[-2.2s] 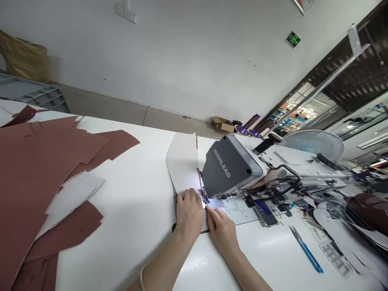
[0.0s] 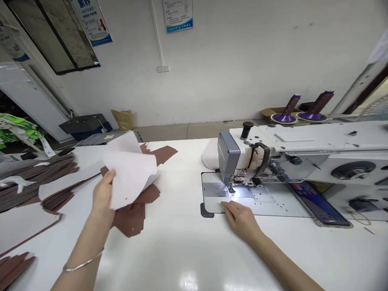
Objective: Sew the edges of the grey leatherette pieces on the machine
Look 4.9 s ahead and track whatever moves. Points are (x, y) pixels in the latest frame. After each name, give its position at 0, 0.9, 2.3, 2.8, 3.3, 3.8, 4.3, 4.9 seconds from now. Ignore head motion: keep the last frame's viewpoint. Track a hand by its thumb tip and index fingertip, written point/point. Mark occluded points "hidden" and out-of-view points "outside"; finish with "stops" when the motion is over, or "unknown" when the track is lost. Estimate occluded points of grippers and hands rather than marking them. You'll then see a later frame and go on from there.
grey and brown leatherette piece: (129, 168) (192, 190) (173, 195) (173, 192) (173, 193) (173, 190) (174, 184) (177, 176)
left hand: (120, 175)/(121, 174) (223, 211)/(232, 204) (224, 201)/(234, 197) (224, 197)/(234, 193) (226, 197)/(234, 193) (228, 198)/(232, 194) (226, 197)/(229, 193) (230, 200)/(231, 195)
right hand: (225, 207)/(221, 206) (236, 212)/(237, 212) (239, 208)/(234, 205) (238, 205)/(233, 201) (237, 204)/(232, 202) (235, 202)/(232, 203) (237, 200)/(235, 202) (237, 202)/(235, 204)

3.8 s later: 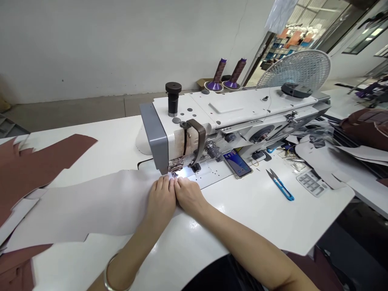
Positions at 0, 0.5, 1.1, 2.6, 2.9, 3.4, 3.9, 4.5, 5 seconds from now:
grey and brown leatherette piece: (94, 206) (96, 195) (98, 182) (110, 159) (110, 158) (110, 157) (107, 166) (103, 172) (103, 172)
left hand: (170, 188)/(174, 180) (168, 187)/(171, 179) (172, 190)/(173, 182) (164, 184)/(171, 176) (163, 183)/(171, 176) (167, 181)/(168, 175) (159, 188)/(167, 185) (167, 179)/(171, 179) (167, 182)/(173, 180)
right hand: (178, 187)/(175, 188) (180, 184)/(178, 186) (180, 187)/(178, 189) (178, 187)/(175, 183) (179, 186)/(176, 186) (179, 186)/(176, 185) (177, 183)/(178, 186) (176, 178)/(174, 181) (179, 184)/(177, 185)

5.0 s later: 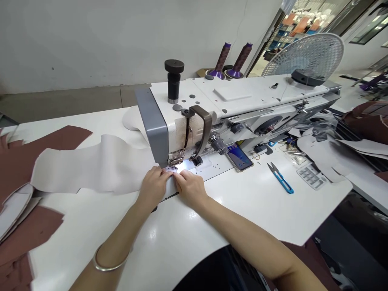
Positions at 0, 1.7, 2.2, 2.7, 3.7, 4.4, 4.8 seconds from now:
grey and brown leatherette piece: (98, 166) (97, 184) (171, 235) (168, 230) (169, 225) (169, 223) (169, 221)

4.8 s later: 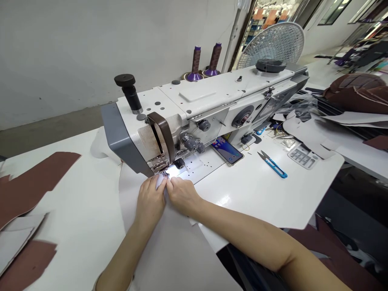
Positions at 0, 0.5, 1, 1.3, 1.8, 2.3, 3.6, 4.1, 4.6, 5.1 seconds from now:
grey and brown leatherette piece: (167, 230) (165, 226) (163, 220) (152, 208) (142, 198) (135, 188) (129, 185) (128, 180) (128, 175) (128, 173)

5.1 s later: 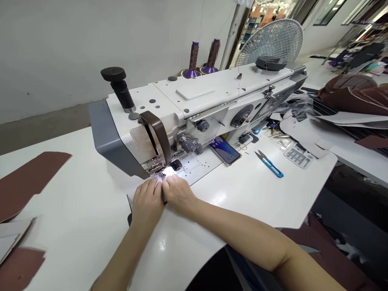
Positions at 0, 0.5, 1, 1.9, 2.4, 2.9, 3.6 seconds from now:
grey and brown leatherette piece: (121, 175) (122, 174) (116, 167) (112, 163) (122, 168) (119, 158) (113, 142)
left hand: (158, 189)/(162, 185) (151, 187)/(159, 177) (150, 187)/(158, 176) (144, 184)/(143, 175) (142, 171)/(144, 171) unknown

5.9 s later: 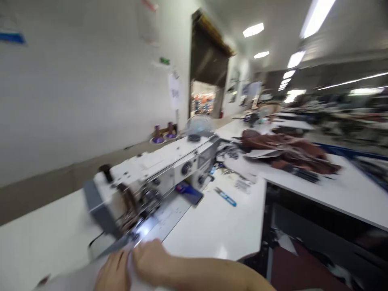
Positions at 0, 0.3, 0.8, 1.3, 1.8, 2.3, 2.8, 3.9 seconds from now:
grey and brown leatherette piece: (82, 277) outside outside outside outside outside outside outside
left hand: (122, 259)/(131, 252) (121, 268)/(133, 248) (125, 268)/(136, 250) (127, 268)/(134, 254) (128, 264)/(134, 248) (132, 256)/(137, 242) (131, 255)/(137, 243) (131, 257)/(136, 245)
right hand: (133, 268)/(134, 262) (140, 263)/(134, 261) (143, 266)/(137, 268) (142, 269)/(136, 269) (142, 263)/(137, 262) (144, 256)/(141, 259) (144, 255)/(140, 258) (141, 255)/(139, 259)

